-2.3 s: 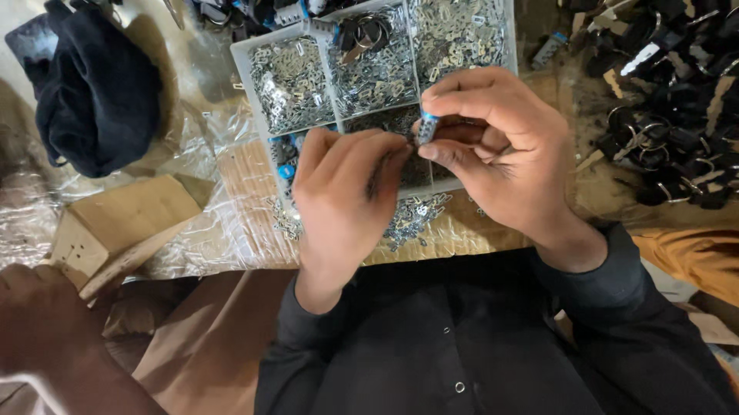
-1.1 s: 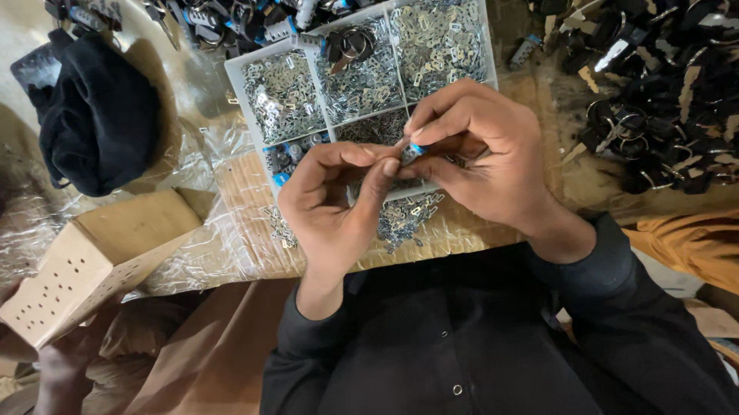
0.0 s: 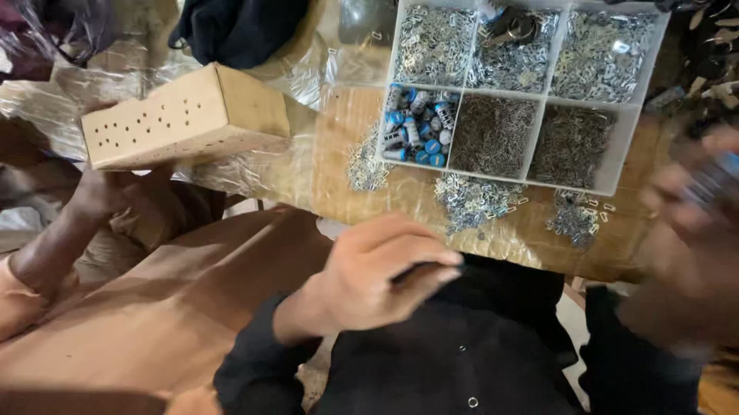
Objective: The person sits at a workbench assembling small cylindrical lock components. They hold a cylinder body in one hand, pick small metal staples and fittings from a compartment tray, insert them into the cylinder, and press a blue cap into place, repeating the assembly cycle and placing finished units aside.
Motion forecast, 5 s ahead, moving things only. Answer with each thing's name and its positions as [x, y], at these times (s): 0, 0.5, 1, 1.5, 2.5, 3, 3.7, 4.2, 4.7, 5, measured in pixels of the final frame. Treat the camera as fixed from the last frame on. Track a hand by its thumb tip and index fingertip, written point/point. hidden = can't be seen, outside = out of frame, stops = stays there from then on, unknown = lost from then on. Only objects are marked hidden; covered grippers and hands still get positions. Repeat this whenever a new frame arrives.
grey lock cylinder with blue cap: [714, 179] [622, 349] [580, 337] [557, 313] [642, 250] [594, 309] [534, 319] [501, 313] [491, 317] [490, 311]
pair of black-headed keys on a ring: hidden hidden hidden [463, 307] [597, 257] stops
left hand: [466, 271]/[464, 255] outside unknown
right hand: [659, 198]/[714, 155] [608, 361]/[638, 351] [567, 350]/[597, 331] [548, 328]/[570, 308] [626, 269]/[667, 252] [583, 323]/[620, 298] [525, 339]/[546, 310] [494, 328]/[505, 299] [486, 331]/[495, 303] [491, 327]/[501, 299]

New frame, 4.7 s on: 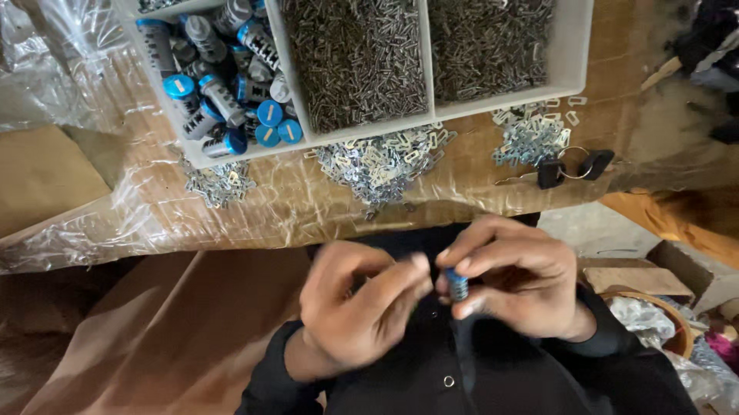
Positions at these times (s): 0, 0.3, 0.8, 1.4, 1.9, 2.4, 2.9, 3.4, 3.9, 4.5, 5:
grey lock cylinder with blue cap: [457, 285] [455, 278] [441, 272] [375, 299] [424, 284] [440, 283] [435, 279] [421, 291] [456, 282] [470, 268] [447, 274]
left hand: [413, 277]/[416, 261] [387, 245]/[394, 244] [440, 275]/[433, 272] [357, 299]/[333, 274] [309, 241]/[310, 235] [297, 211]/[296, 205] [416, 282]/[415, 290] [394, 288]/[388, 275] [380, 258]/[385, 259] [367, 259]/[367, 261] [446, 282]/[439, 277]
right hand: [458, 302]/[456, 269] [461, 295]/[463, 260] [449, 293]/[447, 259] [395, 319]/[379, 284] [432, 312]/[423, 270] [443, 309]/[440, 270] [443, 296]/[441, 258] [428, 314]/[418, 278] [461, 306]/[460, 269] [470, 293]/[474, 253] [454, 299]/[453, 260]

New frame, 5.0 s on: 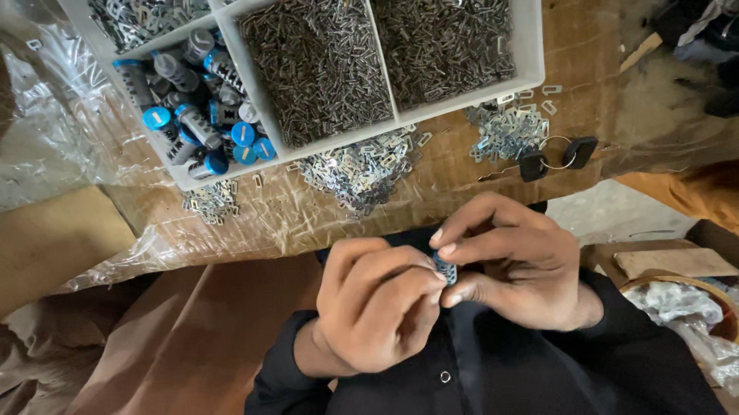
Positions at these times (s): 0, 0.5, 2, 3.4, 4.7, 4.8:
grey lock cylinder with blue cap: [445, 269] [452, 273] [467, 267] [454, 281] outside outside
pair of black-headed keys on a ring: [557, 158] [557, 158] [557, 158] [557, 158] outside hidden
left hand: [441, 277]/[431, 273] [454, 281]/[443, 276] [397, 262]/[401, 266] [442, 303]/[455, 298] outside outside
right hand: [453, 293]/[449, 255] [460, 300]/[455, 257] [473, 290]/[474, 250] [466, 299]/[458, 270] outside/[349, 284] outside/[404, 165]

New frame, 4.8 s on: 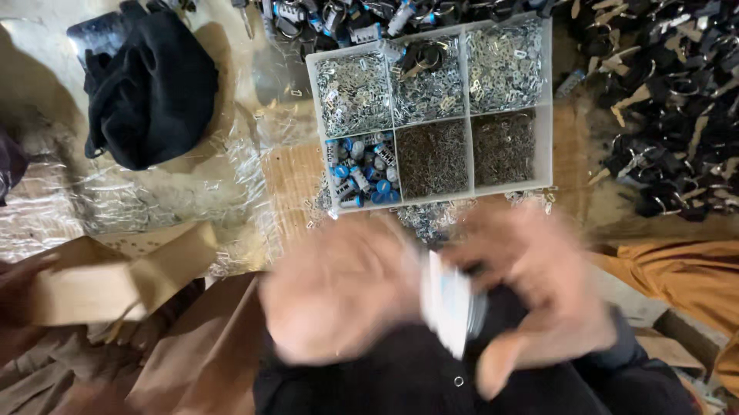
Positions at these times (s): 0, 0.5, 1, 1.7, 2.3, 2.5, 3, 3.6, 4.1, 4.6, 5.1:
grey lock cylinder with blue cap: hidden [404, 218] [487, 157] [482, 154] [475, 185] [474, 184] [485, 164] [471, 182] [473, 175] [476, 165] [470, 173]
left hand: [428, 321]/[421, 292] [391, 214]/[393, 208] [433, 160]/[432, 151] [416, 174]/[427, 160] [463, 190]/[462, 178] [459, 190]/[459, 183] [442, 160]/[450, 146] [452, 183]/[441, 177] [458, 177]/[458, 167] [443, 172]/[434, 159] [450, 181]/[443, 173]
right hand: [508, 349]/[516, 220] [463, 215]/[453, 171] [492, 159]/[489, 135] [478, 173]/[491, 139] [472, 198]/[490, 171] [471, 195]/[486, 177] [480, 181]/[498, 150] [468, 194]/[484, 174] [471, 184]/[484, 167] [472, 181]/[490, 150] [468, 183]/[485, 163]

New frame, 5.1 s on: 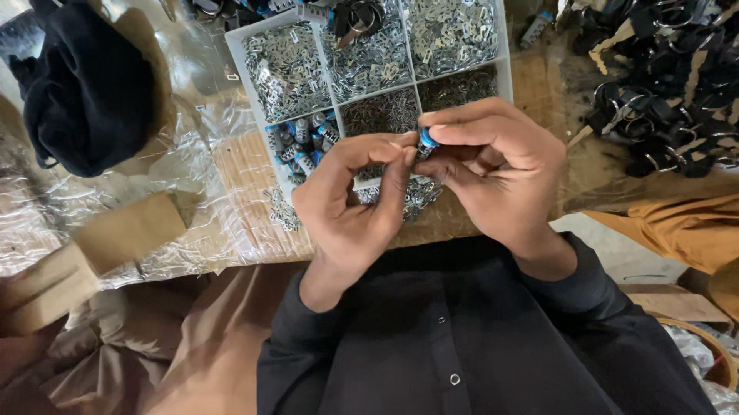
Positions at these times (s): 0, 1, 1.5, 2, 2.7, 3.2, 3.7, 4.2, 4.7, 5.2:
grey lock cylinder with blue cap: [425, 144] [428, 138] [427, 133] [425, 142] [428, 129] [427, 127] [422, 138] [429, 124] [420, 133] [430, 120]
left hand: [402, 156]/[392, 148] [403, 144]/[383, 131] [396, 140]/[380, 128] [409, 141]/[388, 134] [397, 133]/[391, 122] [391, 135]/[387, 124] [408, 148]/[402, 141] [395, 127]/[390, 124] [405, 154]/[400, 142] [394, 133]/[392, 122]
right hand: [426, 155]/[438, 132] [426, 149]/[440, 121] [423, 149]/[441, 122] [423, 153]/[438, 123] [424, 145]/[443, 119] [425, 146]/[441, 116] [430, 146]/[433, 129] [426, 140]/[438, 108] [431, 141]/[429, 128] [427, 137]/[440, 107]

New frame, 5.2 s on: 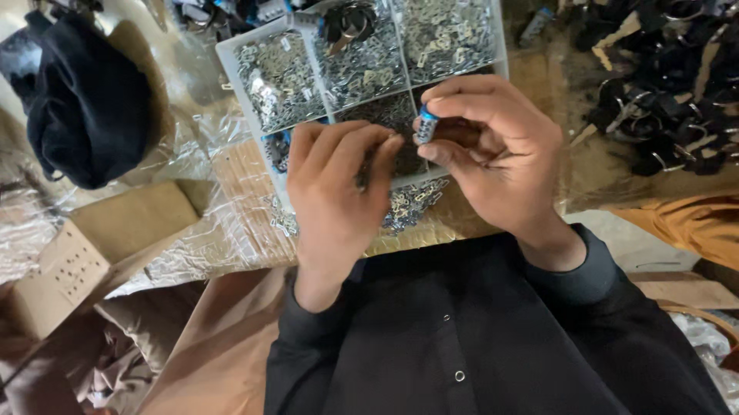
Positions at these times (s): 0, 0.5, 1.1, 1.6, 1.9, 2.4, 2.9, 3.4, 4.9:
grey lock cylinder with blue cap: [426, 124] [424, 140] [417, 141] [468, 149] [554, 198] [547, 213] [524, 227] [658, 214] [476, 257]
pair of black-headed keys on a ring: hidden hidden hidden hidden hidden hidden hidden [580, 208] [543, 193]
left hand: [391, 138]/[388, 129] [399, 154]/[383, 137] [398, 160]/[368, 136] [366, 143]/[367, 143] [601, 121]/[596, 116] outside outside [529, 233]/[539, 226] [468, 260]/[470, 258]
right hand: [424, 142]/[436, 112] [430, 144]/[438, 130] [425, 146]/[425, 134] [469, 173]/[485, 127] [544, 217]/[568, 184] [532, 228]/[548, 206] [516, 244]/[534, 222] [623, 227]/[673, 209] [475, 272]/[477, 243]

